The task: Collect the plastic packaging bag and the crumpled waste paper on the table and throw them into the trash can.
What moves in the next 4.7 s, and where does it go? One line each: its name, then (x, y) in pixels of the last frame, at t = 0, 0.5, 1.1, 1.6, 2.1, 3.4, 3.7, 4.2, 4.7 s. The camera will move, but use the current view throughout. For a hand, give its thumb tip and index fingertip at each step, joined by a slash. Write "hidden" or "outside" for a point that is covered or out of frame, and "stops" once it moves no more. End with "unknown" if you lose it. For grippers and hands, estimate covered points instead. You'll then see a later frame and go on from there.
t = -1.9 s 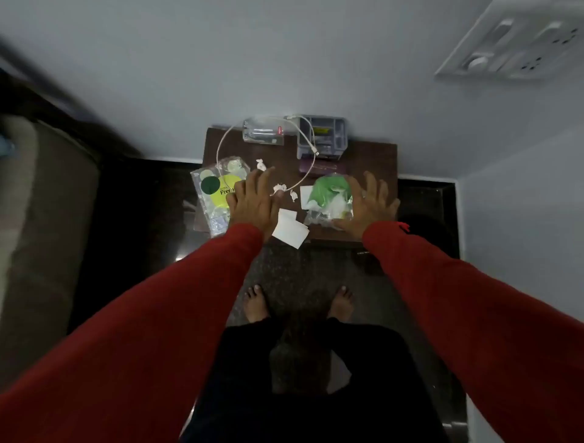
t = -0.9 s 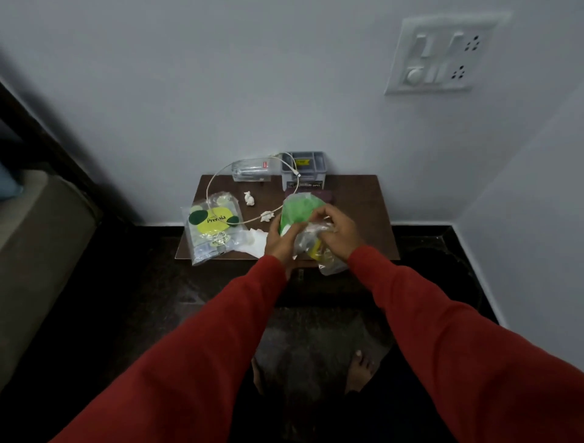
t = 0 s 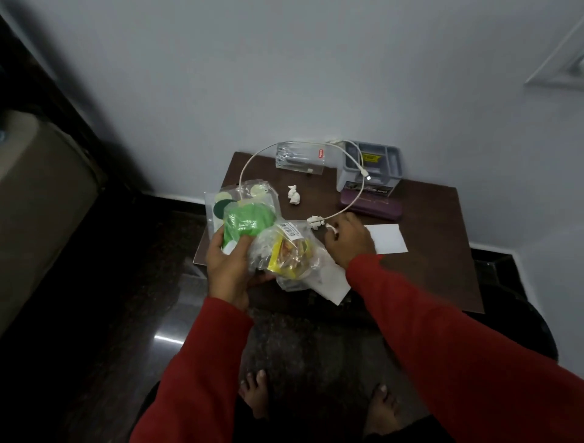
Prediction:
clear plastic bags with green and yellow wrappers: (272, 242) (261, 235) (228, 231) (243, 243) (255, 251) (201, 240) (210, 240) (252, 248) (519, 257)
clear Premia packaging bag with yellow label: (239, 196) (239, 196) (239, 196) (239, 196) hidden (243, 194) (265, 151) (340, 169) (517, 347)
crumpled white paper wad: (294, 195) (294, 195) (295, 201) (263, 170) (221, 202) (145, 219) (154, 216) (200, 222) (477, 261)
left hand: (252, 231)/(241, 219) (242, 227)/(228, 215) (207, 223)/(197, 210) (217, 226)/(181, 189) (204, 202)/(226, 205) (137, 211)/(154, 214) (149, 208)/(163, 209) (202, 218)/(209, 217) (504, 277)/(503, 275)
right hand: (331, 230)/(332, 229) (314, 221)/(318, 213) (296, 205)/(286, 192) (264, 171)/(262, 165) (214, 221)/(215, 204) (255, 201)/(249, 195) (287, 142)/(281, 142) (349, 124)/(338, 135) (506, 314)/(527, 256)

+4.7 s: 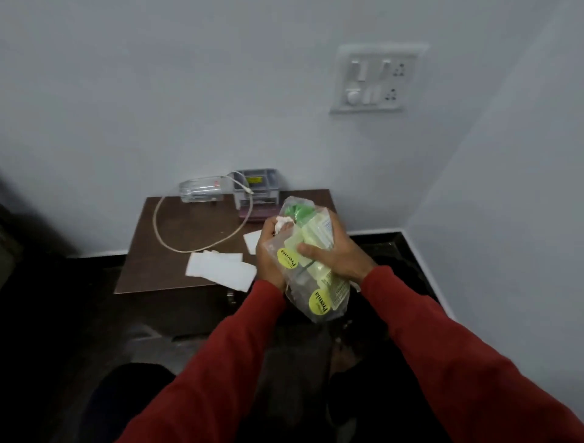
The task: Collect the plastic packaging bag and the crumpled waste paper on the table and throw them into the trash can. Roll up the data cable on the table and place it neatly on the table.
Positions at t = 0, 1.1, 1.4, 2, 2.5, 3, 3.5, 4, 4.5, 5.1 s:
clear Premia packaging bag with yellow label: (312, 267) (381, 283) (379, 284) (382, 288) stops
white data cable: (192, 250) (192, 250) (192, 250) (192, 250) (192, 250) (192, 250) (192, 250) (192, 250) (192, 250) (216, 243)
left hand: (295, 227)/(292, 225) (360, 276)/(353, 270) (360, 276)/(362, 272) (380, 246)/(385, 248) (343, 231)/(339, 238) (232, 230)/(234, 233) (185, 237)/(192, 242) (191, 233)/(195, 232) (186, 243)/(189, 236) (178, 237)/(181, 232)
right hand: (294, 247)/(310, 211) (393, 265)/(411, 258) (393, 284)/(389, 279) (416, 256)/(409, 249) (377, 238)/(368, 232) (308, 235)/(298, 230) (271, 233)/(265, 229) (258, 222)/(254, 220) (242, 251)/(244, 237) (217, 214)/(230, 210)

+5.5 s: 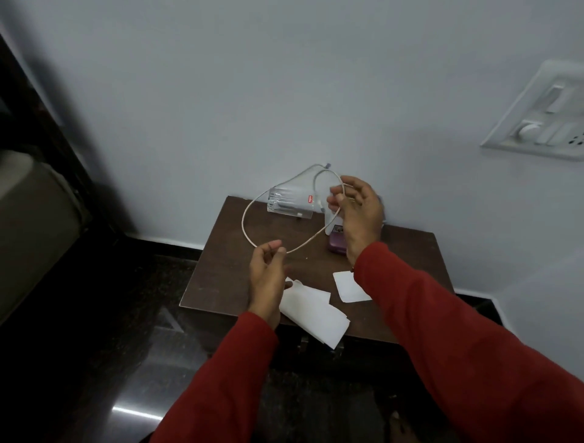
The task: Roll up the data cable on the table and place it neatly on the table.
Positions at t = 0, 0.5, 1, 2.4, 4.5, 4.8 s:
white data cable: (292, 250) (381, 177) (313, 246) (284, 271) (287, 259) (287, 259)
stack of white tissues: (314, 313) (314, 313) (314, 313) (314, 313) (299, 406) (327, 303)
left hand: (281, 249)/(281, 241) (308, 236)/(274, 210) (287, 239)/(304, 253) (253, 270)/(246, 256) (329, 276)/(319, 280) (289, 250)/(291, 257)
right hand: (341, 199)/(342, 183) (428, 80)/(434, 56) (357, 177)/(349, 169) (368, 290)/(370, 278) (304, 406)/(309, 394) (329, 303)/(339, 292)

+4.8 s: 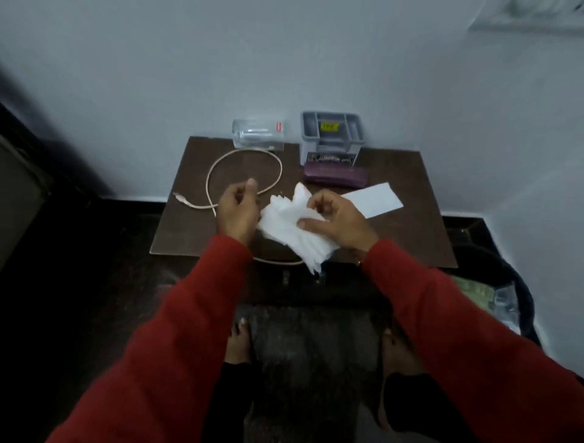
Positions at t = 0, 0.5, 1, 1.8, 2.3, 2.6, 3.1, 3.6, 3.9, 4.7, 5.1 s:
white data cable: (245, 178) (245, 178) (245, 178) (245, 178) (245, 178) (223, 193) (186, 103) hidden (376, 154) hidden hidden
stack of white tissues: (297, 228) (310, 188) (304, 196) (293, 203) (286, 221) stops
left hand: (253, 180)/(258, 188) (295, 190)/(296, 185) (319, 218)/(329, 175) (313, 214)/(310, 191) (241, 200)/(229, 179) (216, 205)/(198, 207) (196, 119)/(192, 133) unknown
right hand: (301, 229)/(310, 217) (342, 170)/(342, 163) (339, 193)/(336, 177) (335, 186)/(332, 157) (286, 180)/(285, 180) (240, 264)/(254, 243) (253, 172)/(268, 127) (265, 145)/(272, 161) (340, 150)/(330, 174) (419, 181)/(394, 192) (380, 249)/(360, 271)

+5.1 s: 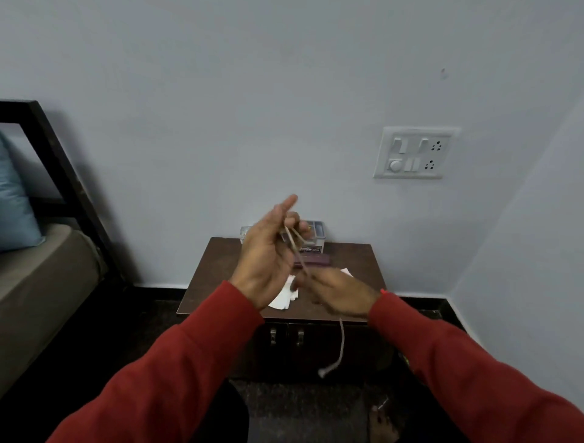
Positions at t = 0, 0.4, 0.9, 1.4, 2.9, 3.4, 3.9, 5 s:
white data cable: (297, 248) (304, 267) (283, 256) (287, 257) (261, 241) (259, 244) (246, 247) (247, 249)
left hand: (284, 208)/(300, 200) (302, 241)/(322, 279) (302, 261)/(304, 276) (280, 238)/(285, 265) (255, 239)/(258, 237) (255, 237)/(266, 246) (249, 247)/(243, 247) (235, 246)/(237, 242)
right hand: (296, 274)/(294, 289) (314, 256)/(316, 268) (297, 289)/(304, 298) (297, 261)/(284, 253) (274, 238)/(268, 237) (271, 241)/(266, 239) (262, 243)/(256, 241) (258, 240)/(253, 244)

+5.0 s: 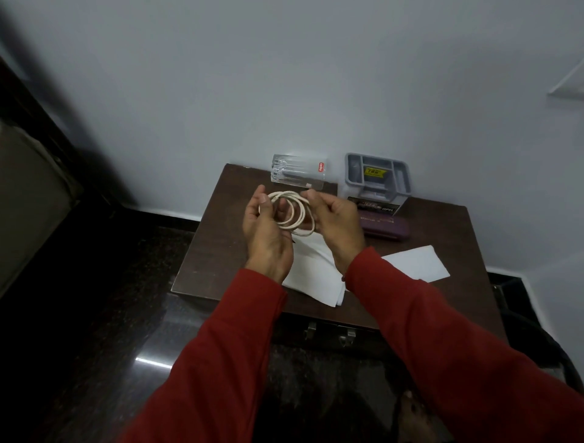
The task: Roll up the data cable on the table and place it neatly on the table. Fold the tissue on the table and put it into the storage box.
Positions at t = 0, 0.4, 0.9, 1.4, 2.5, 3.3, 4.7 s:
white data cable: (290, 212) (299, 206) (294, 200) (283, 202) (295, 205) stops
stack of white tissues: (317, 272) (317, 272) (317, 272) (317, 272) (315, 258) (392, 267) (356, 264)
folded white tissue: hidden hidden hidden hidden hidden (397, 247) (419, 177)
left hand: (267, 197)/(269, 188) (290, 202)/(279, 195) (277, 192)/(282, 198) (268, 194)/(272, 195) (282, 200)/(282, 205) (364, 245)/(365, 245) (342, 247)/(329, 247)
right hand: (309, 194)/(299, 198) (309, 201)/(304, 192) (307, 200)/(302, 190) (298, 203)/(305, 196) (324, 270)/(339, 240) (391, 256)/(385, 247) (435, 177)/(424, 165)

